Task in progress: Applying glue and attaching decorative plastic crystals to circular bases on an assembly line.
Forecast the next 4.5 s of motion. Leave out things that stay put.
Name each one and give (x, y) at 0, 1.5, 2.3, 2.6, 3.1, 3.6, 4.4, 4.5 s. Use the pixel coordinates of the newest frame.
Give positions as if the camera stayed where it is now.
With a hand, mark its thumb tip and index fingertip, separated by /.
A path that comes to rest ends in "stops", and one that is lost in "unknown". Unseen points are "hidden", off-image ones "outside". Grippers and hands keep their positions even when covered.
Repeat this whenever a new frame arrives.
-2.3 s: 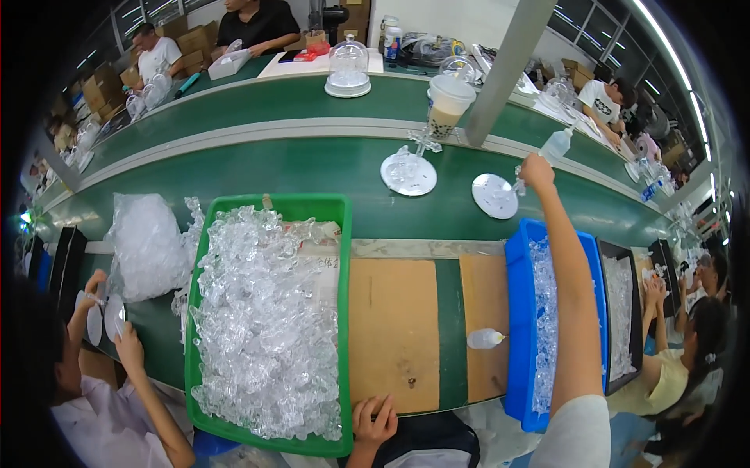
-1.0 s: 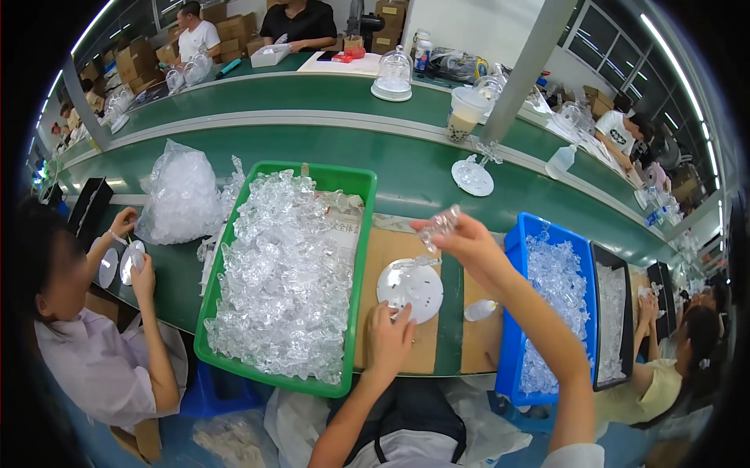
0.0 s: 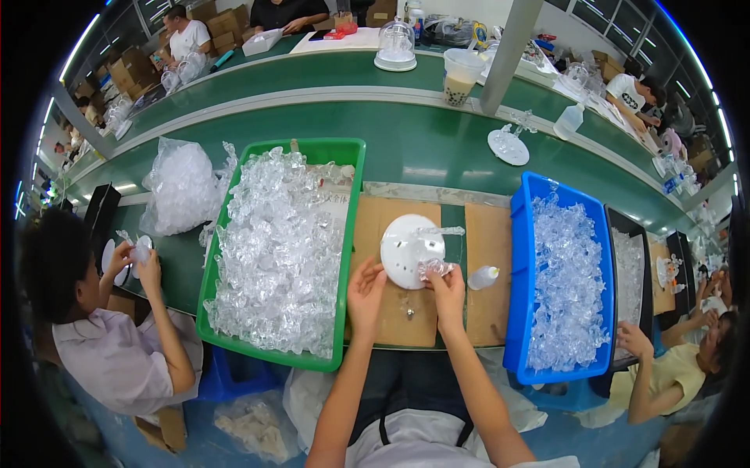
clear plastic crystal figurine: (435, 269) (395, 299) stops
small clear plastic crystal ornament: hidden hidden hidden (540, 236) (431, 317) (419, 296) stops
left hand: (384, 272)/(375, 255) (397, 332)/(388, 314) (406, 344)/(389, 312) (402, 343)/(388, 313) (398, 336)/(397, 313) (395, 338)/(398, 318) unknown
right hand: (428, 271)/(434, 266) (397, 310)/(406, 298) (558, 260)/(564, 242) (541, 247)/(546, 227) (450, 323)/(447, 305) (425, 293)/(422, 285) (418, 304)/(420, 293) (415, 303)/(420, 294)

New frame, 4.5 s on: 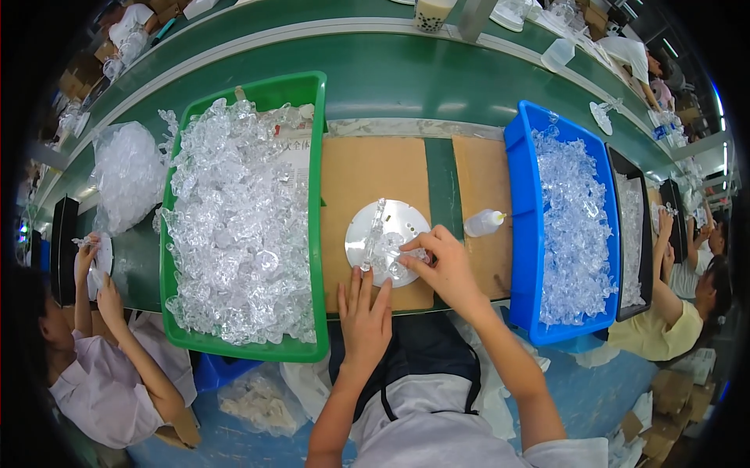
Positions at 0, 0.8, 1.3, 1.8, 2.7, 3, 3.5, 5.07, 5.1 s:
small glue bottle with yellow nozzle: (483, 222) (483, 221) (438, 302) (434, 302) (442, 295) (452, 298) (429, 314) (489, 226) (490, 223)
left hand: (385, 304)/(387, 281) (391, 282)/(389, 260) (386, 282)/(381, 260) (386, 283)/(382, 261) unknown
right hand: (404, 260)/(409, 248) (470, 224)/(503, 210) (430, 309)/(442, 286) (425, 308)/(436, 288) (429, 300)/(445, 282) (435, 304)/(452, 285) (412, 320)/(432, 301) (472, 232)/(503, 215) (470, 235)/(503, 216)

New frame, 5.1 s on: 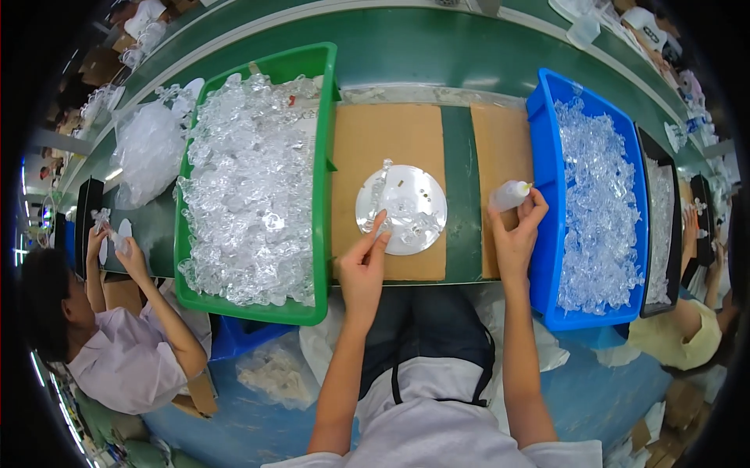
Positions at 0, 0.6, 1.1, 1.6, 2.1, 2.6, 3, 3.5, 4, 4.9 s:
round white base with clear cross: (401, 209) (401, 209) (401, 209) (401, 209) (401, 209) (423, 35) (517, 34) stops
round white base with clear cross: hidden (166, 114) (166, 114) (166, 114) (166, 114) (166, 114) (258, 20) (373, 164) (411, 203) (418, 203)
left hand: (384, 237)/(377, 218) (395, 282)/(390, 267) (395, 281)/(392, 269) (391, 282)/(387, 270) (388, 282)/(384, 269) (409, 261)/(407, 246) (403, 262)/(401, 245) (396, 260)/(389, 236) (419, 254)/(414, 230) (389, 227)/(383, 199)
right hand: (488, 207)/(524, 189) (399, 229)/(404, 214) (398, 223)/(407, 214) (396, 226)/(404, 217) (407, 190)/(391, 170) (433, 17)/(419, 7) (319, 31)/(309, 23) (459, 123)/(439, 130) (325, 95)/(311, 95) (411, 222)/(408, 183)

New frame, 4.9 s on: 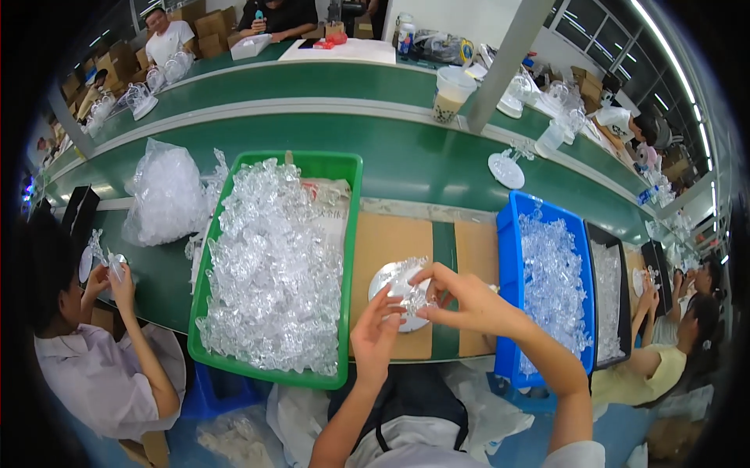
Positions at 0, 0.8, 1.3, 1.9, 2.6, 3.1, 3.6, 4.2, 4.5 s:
clear plastic crystal figurine: (412, 297) (408, 309) stops
small clear plastic crystal ornament: hidden hidden hidden hidden hidden (459, 338) (424, 318) stops
left hand: (399, 316)/(395, 294) (419, 351)/(414, 332) (420, 355)/(418, 338) (410, 351)/(405, 325) unknown
right hand: (420, 312)/(418, 285) (404, 310)/(414, 301) (402, 312)/(413, 305) (399, 312)/(411, 301) (540, 268)/(546, 256) (455, 340)/(462, 328) (423, 326)/(420, 314) (429, 323)/(429, 305) (469, 296)/(494, 282)

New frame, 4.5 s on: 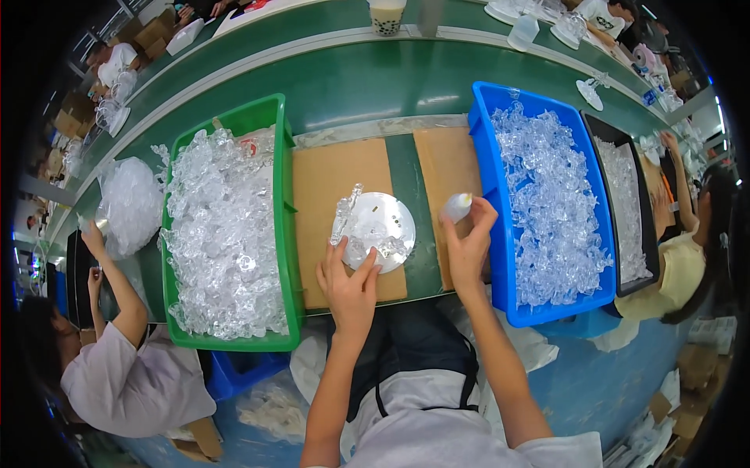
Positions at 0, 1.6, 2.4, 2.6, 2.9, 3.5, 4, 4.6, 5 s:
round white base with clear cross: (375, 233) (375, 233) (375, 233) (375, 233) (375, 233) (375, 233) (375, 233) (330, 235) (291, 61)
small glue bottle with yellow nozzle: (457, 208) (419, 293) (427, 299) (412, 304) (393, 297) (392, 296) (455, 201) stops
right hand: (444, 217)/(473, 195) (412, 300)/(416, 276) (418, 308)/(424, 283) (404, 312)/(410, 287) (387, 305)/(393, 283) (389, 304)/(393, 280) (444, 210)/(473, 184) (375, 207)/(363, 206) (308, 51)/(315, 34)

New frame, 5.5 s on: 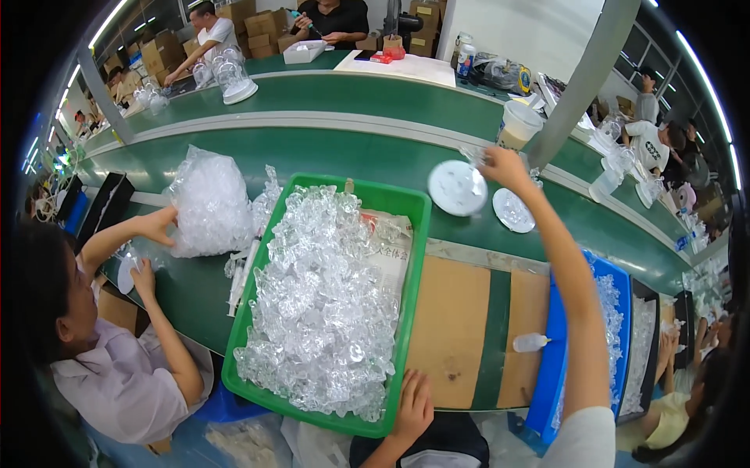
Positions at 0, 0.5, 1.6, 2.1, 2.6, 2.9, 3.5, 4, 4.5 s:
round white base with clear cross: (457, 187) (452, 351) stops
clear plastic crystal figurine: hidden hidden (470, 384) (446, 372) (441, 371) stops
small clear plastic crystal ornament: hidden hidden hidden hidden hidden hidden (533, 393) (473, 372) (461, 373)
left hand: (427, 392)/(427, 376) (444, 380)/(445, 358) (442, 400)/(446, 379) (435, 406)/(446, 386) (443, 410)/(442, 383) (445, 408)/(445, 380) (439, 406)/(443, 380) (439, 405)/(444, 382) (430, 397)/(440, 379)
right hand: (481, 169)/(483, 161) (431, 239)/(416, 230) (465, 387)/(474, 377) (442, 378)/(452, 370) (445, 384)/(449, 367) (577, 355)/(580, 342) (542, 400)/(549, 392) (486, 376)/(484, 366) (475, 378)/(464, 374)

